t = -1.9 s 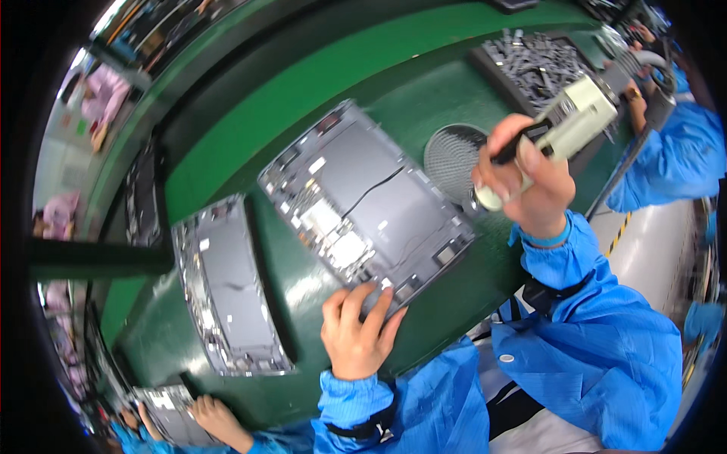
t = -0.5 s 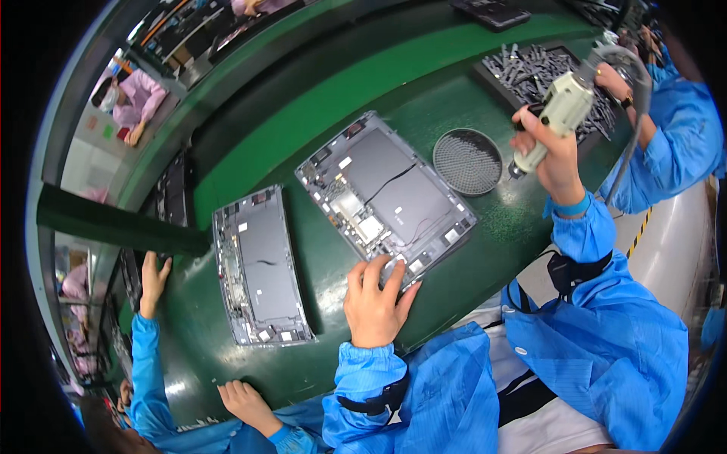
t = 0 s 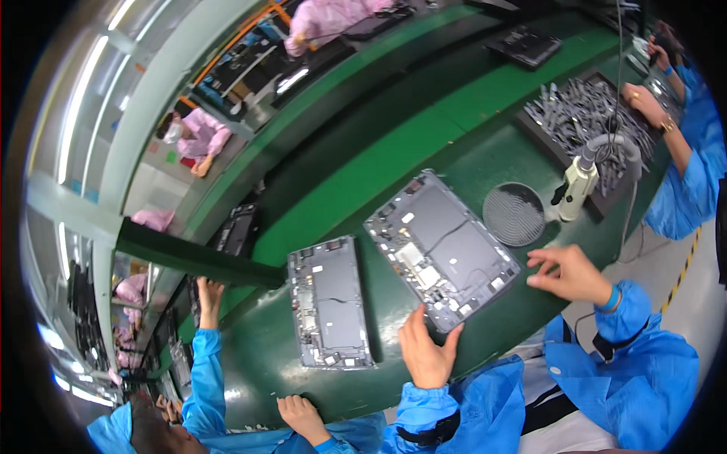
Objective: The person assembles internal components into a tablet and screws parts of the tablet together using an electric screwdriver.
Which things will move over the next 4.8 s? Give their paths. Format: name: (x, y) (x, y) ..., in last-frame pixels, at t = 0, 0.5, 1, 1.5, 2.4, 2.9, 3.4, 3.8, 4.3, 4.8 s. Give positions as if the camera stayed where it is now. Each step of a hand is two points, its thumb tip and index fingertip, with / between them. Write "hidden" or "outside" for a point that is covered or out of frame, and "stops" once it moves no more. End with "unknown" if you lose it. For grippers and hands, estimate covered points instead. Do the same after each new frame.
open gray tablet chassis: (441, 250) (412, 225) (356, 153) (334, 180) stops
open gray tablet chassis: (329, 303) (329, 303) (338, 298) (406, 265) (439, 247) stops
small black speaker module: hidden hidden hidden (453, 314) (453, 314) (442, 323) (448, 323) (450, 323) (459, 316) (468, 308)
left hand: (458, 326)/(423, 305) (393, 311)/(359, 294) (310, 327)/(302, 327) (398, 323)/(380, 314) (464, 324)/(452, 314) (434, 328)/(427, 323) (438, 326)/(436, 321) (437, 326)/(435, 317) (459, 335)/(456, 311) (457, 331)/(458, 310)
right hand: (536, 279)/(536, 256) (466, 232)/(456, 241) (392, 163)/(394, 162) (475, 287)/(459, 253) (488, 311)/(487, 293) (479, 298)/(486, 288) (467, 322)/(463, 314) (469, 319)/(465, 314) (476, 313)/(478, 310) (481, 285)/(478, 281)

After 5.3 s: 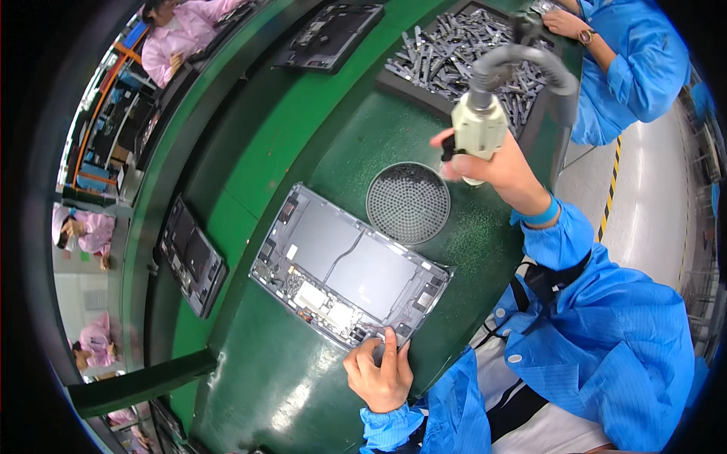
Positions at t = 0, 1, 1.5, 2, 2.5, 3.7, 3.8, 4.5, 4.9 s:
cream electric screwdriver: (478, 134) (440, 135) (481, 184) (398, 337) (408, 366) (439, 132) (439, 133) (383, 370) (358, 377)
right hand: (451, 165)/(443, 126) (402, 159)/(393, 151) (502, 159)/(423, 179) (424, 353)/(382, 319) (417, 387)/(394, 345) (407, 143)/(394, 154) (407, 142)/(394, 154) (390, 401)/(379, 345) (379, 395)/(363, 348)

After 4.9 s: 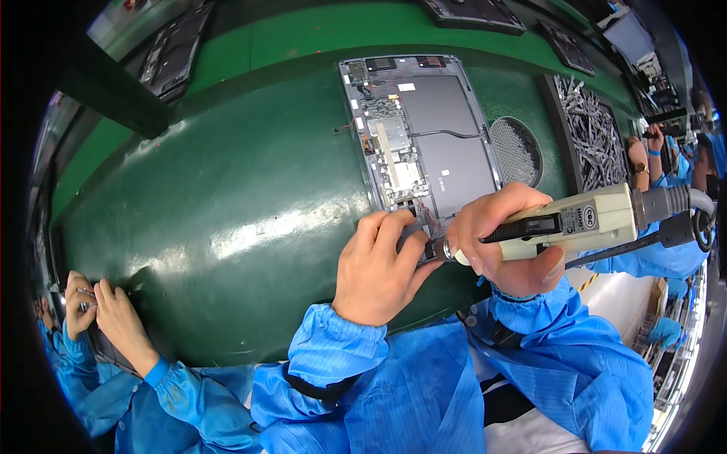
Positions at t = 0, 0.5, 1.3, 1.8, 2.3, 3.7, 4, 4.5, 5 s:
cream electric screwdriver: (557, 227) (549, 278) (596, 152) (603, 156) stops
open gray tablet chassis: (418, 145) (418, 145) (418, 145) (418, 145) (410, 141) (240, 18) stops
open gray tablet chassis: (475, 12) (475, 12) (475, 12) (475, 12) (475, 12) (403, 1) outside (428, 140) (404, 176)
left hand: (425, 265)/(422, 239) (423, 264)/(421, 239) (427, 239)/(407, 233) (387, 229)/(367, 211) (363, 223)/(336, 232) (374, 11)/(317, 14) outside (431, 227)/(434, 221) (395, 269)/(350, 248)
right hand: (564, 263)/(480, 221) (500, 331)/(465, 261) (579, 138)/(574, 125) (514, 211)/(518, 207) (478, 216)/(480, 210) (465, 212)/(458, 206) (470, 217)/(465, 211) (455, 196)/(461, 137) (442, 191)/(439, 169)

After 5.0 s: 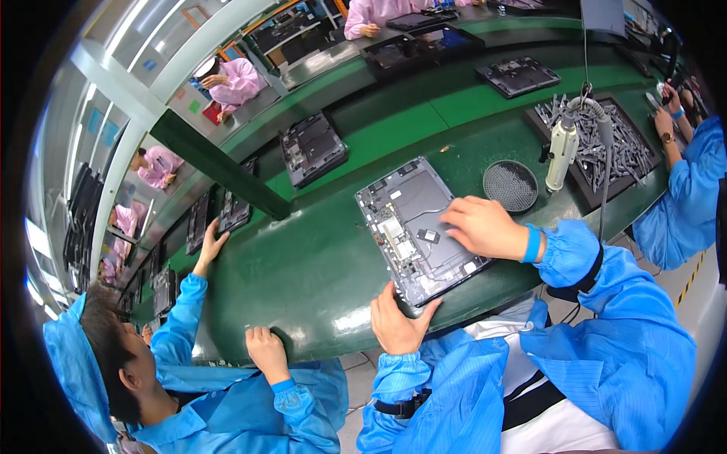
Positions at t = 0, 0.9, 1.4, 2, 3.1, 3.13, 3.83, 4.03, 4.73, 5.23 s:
small black speaker module: (428, 236) (444, 258) (442, 278) (438, 295) (432, 290) (435, 289) (441, 279) stops
left hand: (432, 300)/(392, 282) (440, 289)/(437, 283) (433, 280)/(430, 271) (439, 305)/(431, 291) (437, 311)/(422, 291) (437, 309)/(424, 289) (422, 307)/(422, 284) (426, 310)/(426, 287) (425, 314)/(423, 294) (427, 313)/(425, 293)
right hand: (452, 236)/(445, 220) (447, 246)/(445, 242) (446, 266)/(443, 266) (454, 244)/(447, 233) (448, 284)/(447, 280) (448, 283)/(447, 280) (547, 167)/(554, 171) (559, 155)/(579, 143) (519, 157)/(515, 159) (514, 162)/(515, 165)

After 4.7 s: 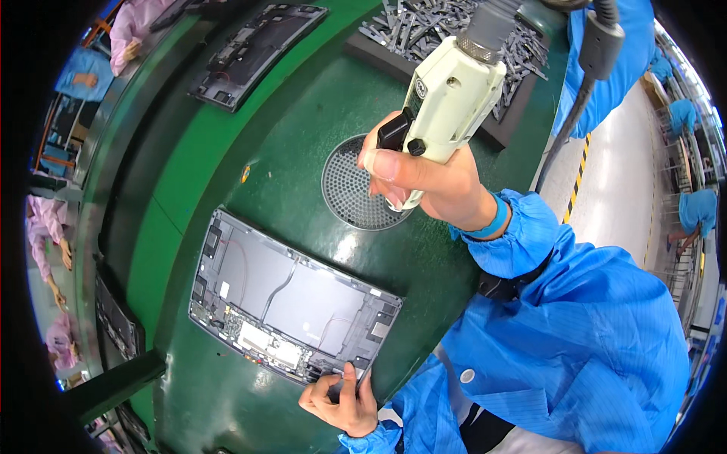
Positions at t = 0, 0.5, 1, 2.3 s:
cream electric screwdriver: (445, 113) (439, 116) (535, 164) (489, 255)
left hand: (364, 372)/(348, 366) (365, 372)/(349, 366) (375, 359)/(355, 354) (379, 357)/(367, 351)
right hand: (372, 160)/(363, 157) (364, 167)/(365, 165) (459, 280)/(393, 255) (408, 425)/(356, 386)

